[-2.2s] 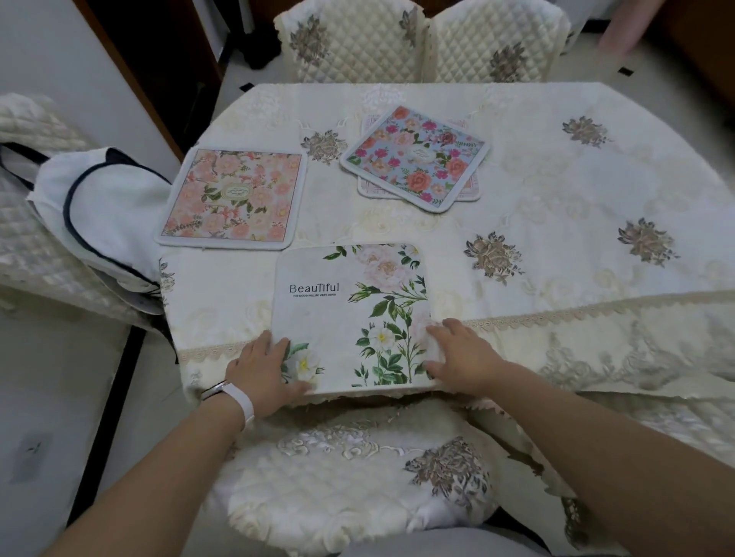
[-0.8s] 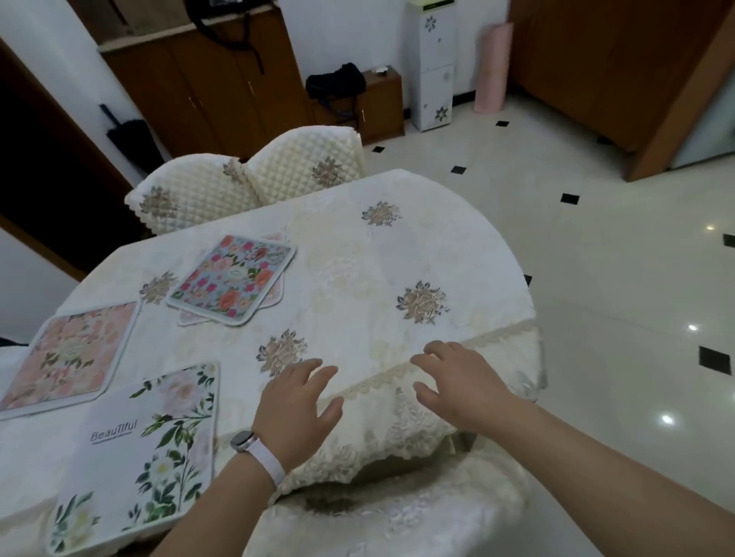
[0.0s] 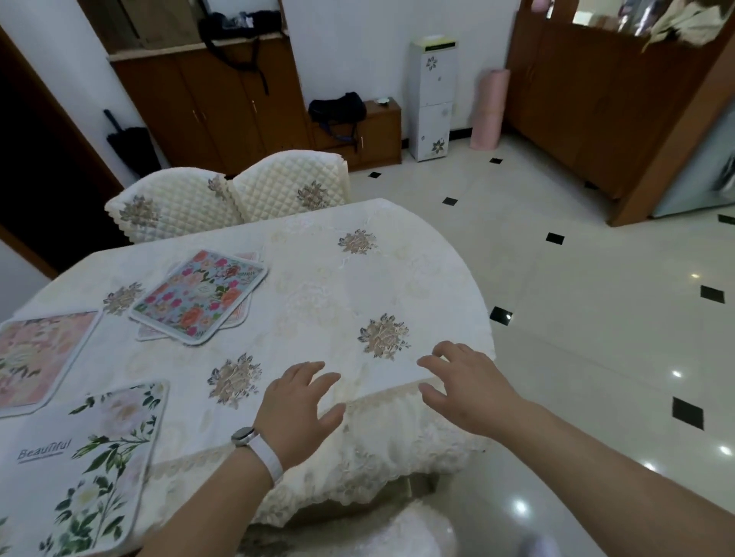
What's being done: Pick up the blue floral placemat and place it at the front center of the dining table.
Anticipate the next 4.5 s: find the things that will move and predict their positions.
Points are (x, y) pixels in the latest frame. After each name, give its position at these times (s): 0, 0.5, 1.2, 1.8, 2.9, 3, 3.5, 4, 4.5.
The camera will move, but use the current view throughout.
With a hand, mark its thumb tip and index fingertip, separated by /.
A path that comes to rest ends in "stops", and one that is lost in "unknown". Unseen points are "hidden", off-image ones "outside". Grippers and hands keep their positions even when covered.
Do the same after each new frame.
left hand: (341, 405)/(336, 379) (552, 330)/(531, 313) (575, 244)/(558, 235) (517, 174)/(505, 173) (449, 106)/(438, 108) (436, 106)/(426, 108) (376, 98)/(368, 101) (329, 98)/(321, 103) (292, 87)/(283, 93)
right hand: (420, 381)/(416, 358) (626, 313)/(606, 302) (648, 234)/(636, 224) (566, 157)/(558, 152) (474, 93)/(465, 99) (461, 93)/(454, 99) (394, 83)/(390, 87) (342, 87)/(336, 92) (299, 81)/(292, 87)

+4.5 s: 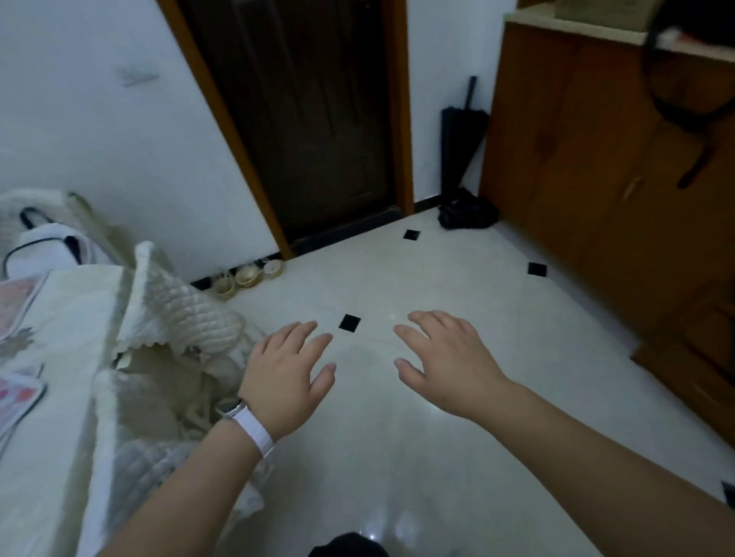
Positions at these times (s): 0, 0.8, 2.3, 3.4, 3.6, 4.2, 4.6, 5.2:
blue floral placemat: (14, 402) (14, 402) (14, 402) outside outside outside (4, 420) (55, 391)
left hand: (328, 366)/(323, 345) (228, 249)/(226, 245) (31, 355)/(19, 377) outside outside outside (47, 400)/(37, 400) outside
right hand: (405, 361)/(409, 340) (272, 230)/(280, 228) (63, 274)/(62, 288) (5, 382)/(14, 380) (8, 379)/(14, 377) (15, 371)/(19, 367) (40, 379)/(34, 377) (72, 342)/(65, 343)

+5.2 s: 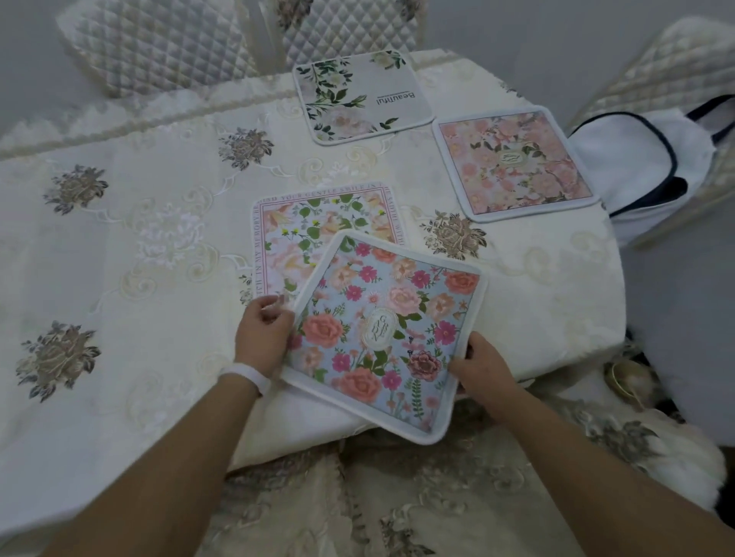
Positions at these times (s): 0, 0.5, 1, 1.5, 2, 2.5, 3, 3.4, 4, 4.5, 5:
blue floral placemat: (381, 330) (393, 330) (389, 350) (317, 412) outside hidden hidden hidden hidden outside outside
left hand: (290, 311)/(279, 299) (332, 317)/(319, 288) (316, 353)/(307, 324) (184, 460)/(150, 422) outside unknown
right hand: (444, 357)/(444, 343) (457, 349)/(471, 329) (459, 347)/(476, 322) (427, 358)/(429, 321) outside/(272, 502) outside unknown

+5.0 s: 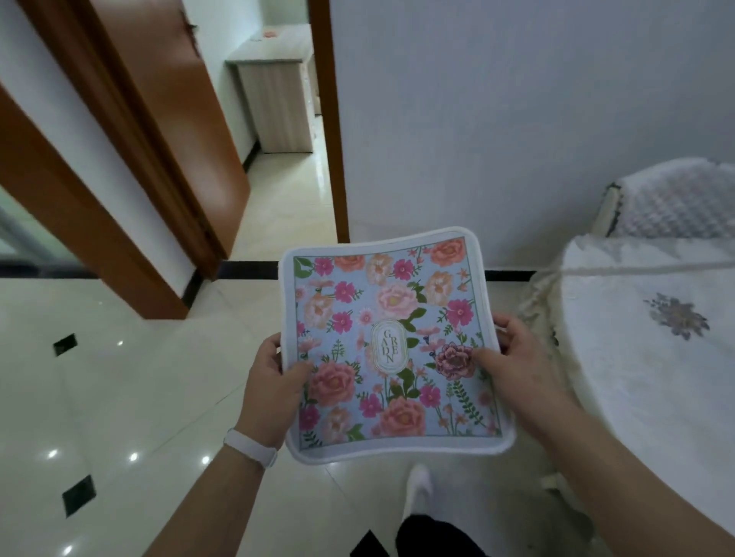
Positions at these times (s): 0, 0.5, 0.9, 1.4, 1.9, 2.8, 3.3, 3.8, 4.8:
blue floral placemat: (389, 346) (437, 207) (496, 155) (511, 119) (566, 109) outside outside outside (716, 259)
left hand: (312, 361)/(304, 340) (374, 223)/(370, 207) (436, 166)/(437, 154) (467, 127)/(472, 116) (528, 110)/(534, 103) (703, 110)/(716, 104) outside outside outside
right hand: (471, 347)/(475, 322) (487, 224)/(492, 212) (544, 180)/(551, 169) (554, 143)/(561, 133) (603, 127)/(617, 119) outside outside (726, 229)/(732, 233) (664, 248)/(669, 257)

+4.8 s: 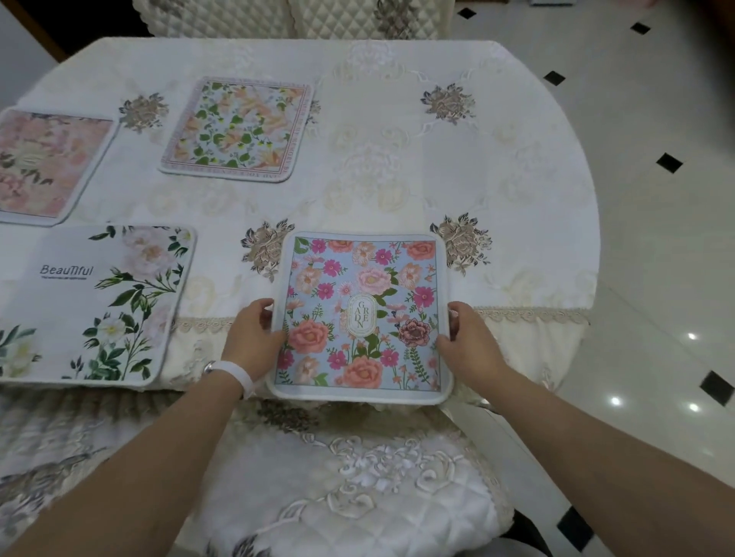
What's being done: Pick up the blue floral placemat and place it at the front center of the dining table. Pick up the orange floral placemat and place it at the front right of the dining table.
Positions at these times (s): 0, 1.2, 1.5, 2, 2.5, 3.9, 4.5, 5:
blue floral placemat: (361, 316) (360, 310) (356, 300) stops
left hand: (284, 331)/(283, 307) (303, 391)/(278, 327) (307, 391)/(279, 329) (432, 336)/(422, 305) (733, 266)/(687, 237) outside outside outside
right hand: (438, 336)/(441, 316) (419, 398)/(434, 338) (425, 398)/(432, 341) (542, 319)/(527, 299) outside outside outside outside

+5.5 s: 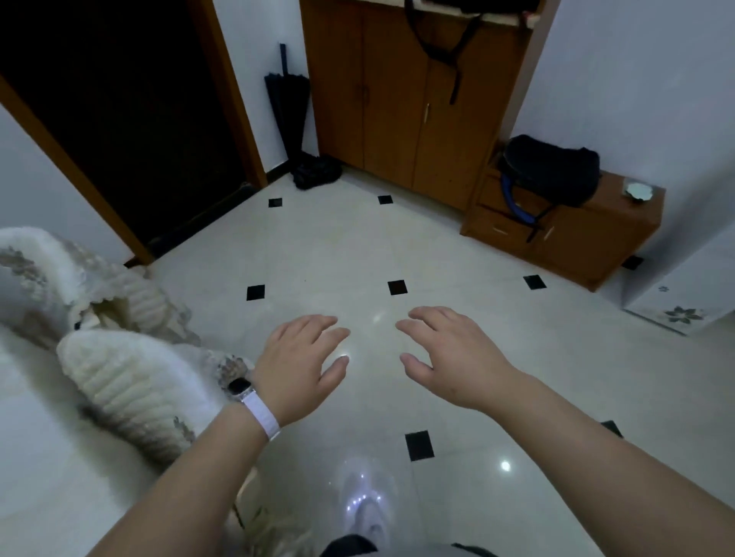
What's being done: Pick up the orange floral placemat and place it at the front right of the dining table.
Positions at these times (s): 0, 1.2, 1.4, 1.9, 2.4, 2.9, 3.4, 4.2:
left hand: (340, 358)/(340, 339) (201, 220)/(186, 225) (158, 261)/(139, 269) (43, 350)/(27, 365) outside outside outside outside
right hand: (406, 357)/(403, 331) (232, 185)/(215, 184) (189, 208)/(167, 208) (64, 260)/(38, 267) outside outside outside outside

